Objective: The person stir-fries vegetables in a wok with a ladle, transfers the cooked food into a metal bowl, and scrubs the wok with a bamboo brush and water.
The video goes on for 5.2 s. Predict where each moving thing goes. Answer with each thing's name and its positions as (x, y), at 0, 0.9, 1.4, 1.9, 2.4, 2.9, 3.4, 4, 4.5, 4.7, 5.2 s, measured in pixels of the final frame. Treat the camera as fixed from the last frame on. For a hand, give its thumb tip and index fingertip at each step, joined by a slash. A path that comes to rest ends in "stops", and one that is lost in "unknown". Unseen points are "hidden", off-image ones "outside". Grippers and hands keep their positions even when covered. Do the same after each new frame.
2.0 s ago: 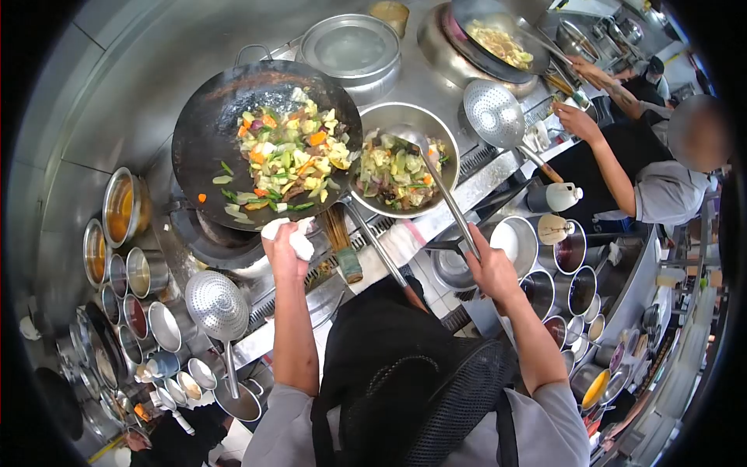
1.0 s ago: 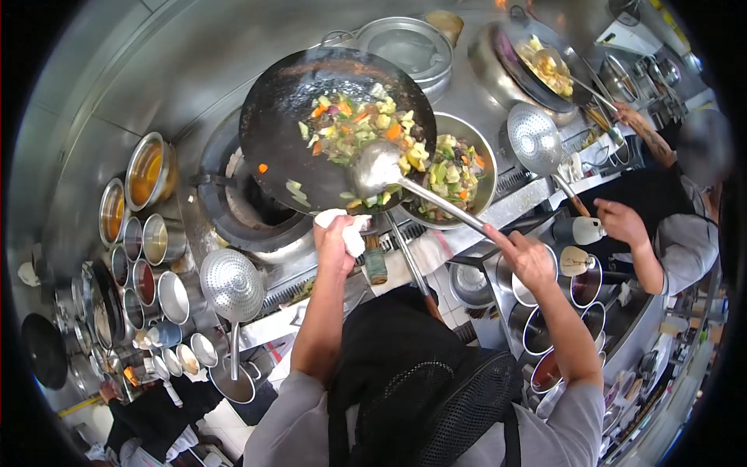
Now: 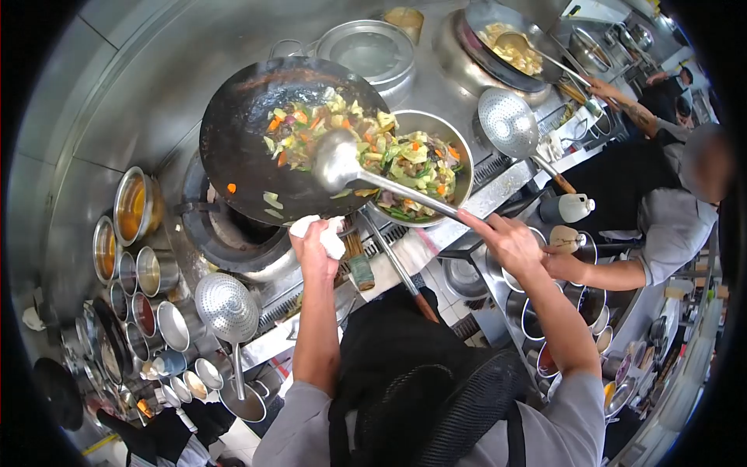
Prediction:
steel ladle with wooden grip: (397, 189) (414, 127) (428, 152) (477, 165) (358, 126) (462, 174) (325, 128) (447, 181) (419, 198) (357, 217) (377, 224)
white cloth: (323, 235) (315, 256) (312, 253) (323, 235) (318, 257) (319, 237) (324, 254) (319, 242) (315, 251) (314, 255) (314, 265)
left hand: (324, 221)/(319, 213) (313, 244)/(311, 238) (312, 240)/(308, 234) (323, 221)/(314, 212) (316, 245)/(316, 243) (316, 223)/(310, 219) (322, 240)/(318, 233) (318, 229)/(299, 219) (314, 239)/(299, 225) (313, 241)/(310, 236) (315, 249)/(315, 249)
right hand: (497, 234)/(465, 209) (486, 193)/(471, 160) (513, 202)/(485, 170) (557, 231)/(541, 199) (438, 177)/(418, 143) (542, 230)/(523, 201) (385, 195)/(379, 158) (530, 242)/(510, 218) (501, 250)/(479, 229) (457, 263)/(435, 240) (471, 272)/(448, 247)

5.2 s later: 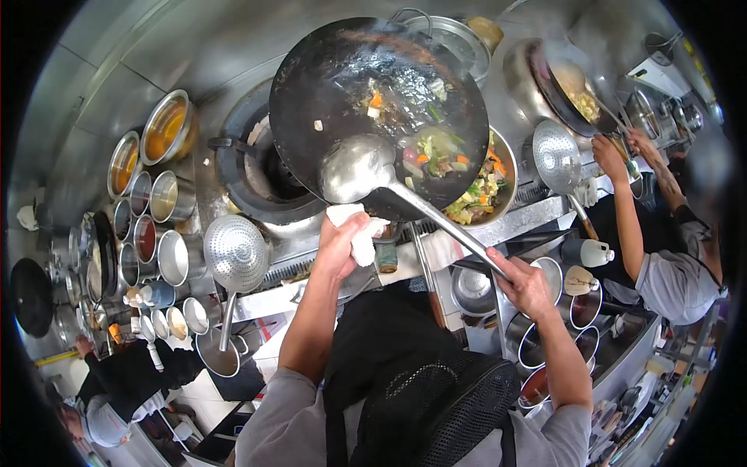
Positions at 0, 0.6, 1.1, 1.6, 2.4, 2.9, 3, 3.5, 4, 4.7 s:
black wok: (378, 120) (375, 118) (362, 103) (369, 111) (360, 108) (363, 102) (368, 101) (361, 101) (356, 108) (359, 111)
steel ladle with wooden grip: (428, 210) (408, 153) (510, 207) (427, 132) (474, 151) (471, 194) (442, 195) (507, 196) (543, 214) (484, 155)
left hand: (366, 216)/(364, 216) (373, 229)/(377, 229) (371, 212)/(349, 190) (374, 224)/(346, 200) (364, 222)/(326, 201) (371, 208)/(348, 192) (373, 206)/(352, 191) (368, 206)/(332, 187) (356, 211)/(331, 192) (352, 220)/(341, 210)
right hand: (501, 281)/(490, 251) (473, 230)/(466, 199) (563, 276)/(554, 253) (484, 205)/(477, 175) (527, 219)/(518, 192) (523, 268)/(517, 240) (493, 263)/(490, 238) (552, 270)/(547, 244) (584, 279)/(579, 254) (536, 224)/(525, 194)

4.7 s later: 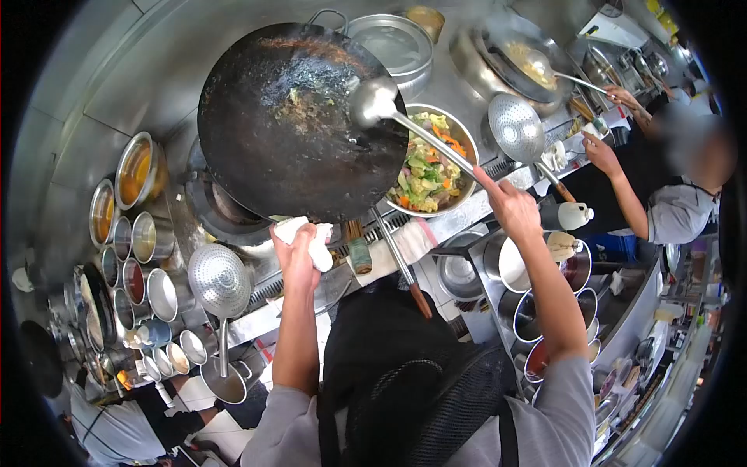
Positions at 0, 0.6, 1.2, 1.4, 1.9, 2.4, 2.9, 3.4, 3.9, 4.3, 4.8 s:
black wok: (302, 123) (273, 152) (248, 179) stops
steel ladle with wooden grip: (430, 139) (484, 191) (447, 186) (461, 201) (471, 221) (470, 223) (473, 199) (455, 210) (448, 205) (451, 220) (449, 205)
white cloth: (310, 242) (277, 255) (268, 266) (281, 303) (380, 214) (391, 213) (392, 206) (437, 190) (365, 209) (379, 205) (391, 219)
left hand: (309, 227)/(298, 220) (273, 240)/(276, 237) (255, 250)/(261, 249) (280, 287)/(266, 281) (382, 203)/(380, 195) (390, 201)/(391, 195) (393, 193)/(393, 190) (430, 216)/(407, 162) (360, 188)/(363, 191) (392, 188)/(375, 184) (399, 203)/(380, 195)
right hand: (498, 196)/(479, 169) (517, 267)/(520, 237) (463, 267)/(473, 239) (474, 284)/(484, 256) (482, 296)/(491, 269) (482, 296)/(493, 268) (485, 279)/(499, 249) (468, 287)/(481, 257) (446, 283)/(463, 258) (443, 303)/(462, 278) (444, 292)/(463, 266)

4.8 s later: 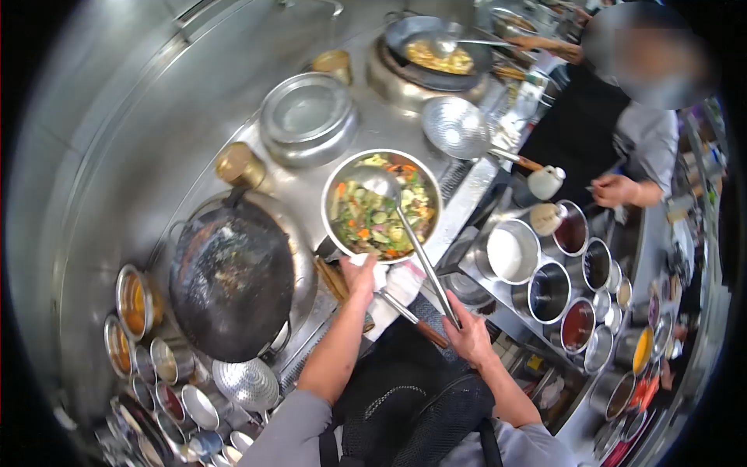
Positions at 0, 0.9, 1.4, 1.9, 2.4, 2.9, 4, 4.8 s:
steel ladle with wooden grip: (414, 241) (225, 188) (326, 127) (282, 162) (295, 203) hidden (316, 115) (233, 283)
white cloth: (372, 271) (290, 396) stops
left hand: (374, 254)/(354, 253) (295, 400)/(276, 398) (293, 330)/(284, 330) (223, 245)/(219, 247) (228, 271)/(224, 266) (217, 320)/(212, 313) (279, 323)/(272, 327) (288, 337)/(270, 333)
right hand: (444, 321)/(451, 291) (237, 200)/(241, 198) (345, 158)/(347, 136) (314, 161)/(321, 162) (319, 220)/(303, 196) (354, 130)/(356, 127) (353, 151)/(342, 126) (266, 278)/(269, 274)

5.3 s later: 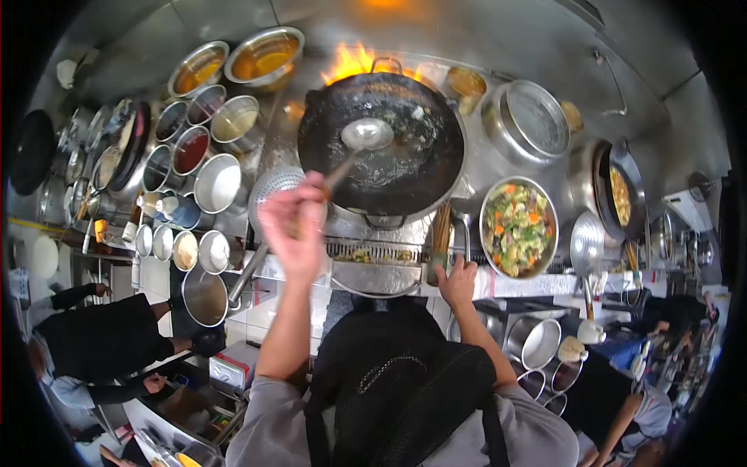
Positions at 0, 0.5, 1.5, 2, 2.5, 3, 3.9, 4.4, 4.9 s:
steel ladle with wooden grip: (337, 175) (325, 167) (282, 150) (299, 152) (326, 179) (341, 187) (350, 172) (384, 162) (448, 159)
bamboo wok brush: (440, 243) (459, 247) (384, 116) (380, 147) (410, 105) (351, 143) (450, 67) (492, 101) (530, 136)
left hand: (319, 207)/(303, 196) (244, 195)/(234, 184) (236, 188)/(225, 186) (251, 201)/(238, 197) (299, 241)/(293, 229) (311, 237)/(334, 245) (305, 246)/(302, 225) (336, 249)/(329, 225) (421, 253)/(409, 225)
right hand: (435, 261)/(455, 252) (450, 272)/(469, 252) (395, 150)/(392, 124) (389, 165)/(391, 146) (416, 137)/(420, 110) (381, 167)/(375, 137) (483, 85)/(470, 53) (534, 121)/(521, 87) (541, 186)/(553, 169)

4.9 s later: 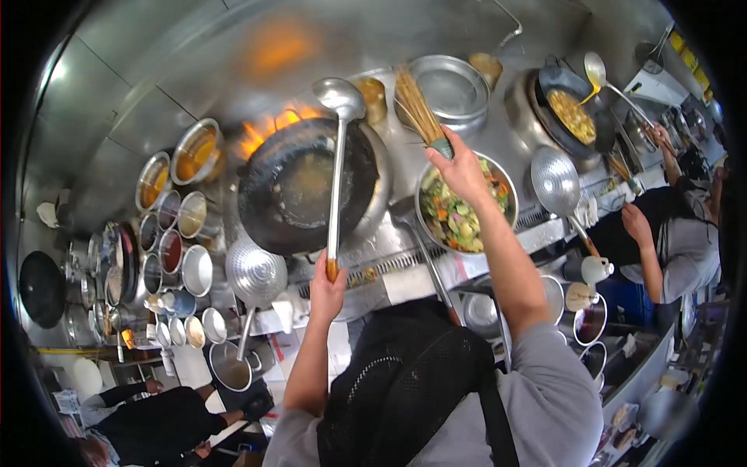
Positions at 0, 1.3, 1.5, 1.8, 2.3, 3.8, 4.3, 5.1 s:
steel ladle with wooden grip: (337, 181) (400, 247) stops
white cloth: (288, 313) (296, 303) (285, 291) (310, 266) (319, 259) (322, 262) (309, 263) (311, 266)
bamboo wok brush: (421, 113) (318, 192) (310, 154) (265, 199) (290, 195) (319, 202) (258, 183) (256, 235)
left hand: (345, 271)/(327, 251) (301, 312)/(287, 301) (282, 294)/(276, 282) (294, 262)/(306, 254) (320, 254)/(312, 249) (321, 257)/(311, 250) (311, 257)/(307, 253) (309, 255)/(301, 252)
right hand: (430, 159)/(442, 135) (343, 202)/(339, 182) (325, 174)/(323, 152) (280, 215)/(289, 200) (313, 205)/(308, 190) (335, 216)/(334, 196) (269, 203)/(279, 189) (258, 237)/(269, 225)

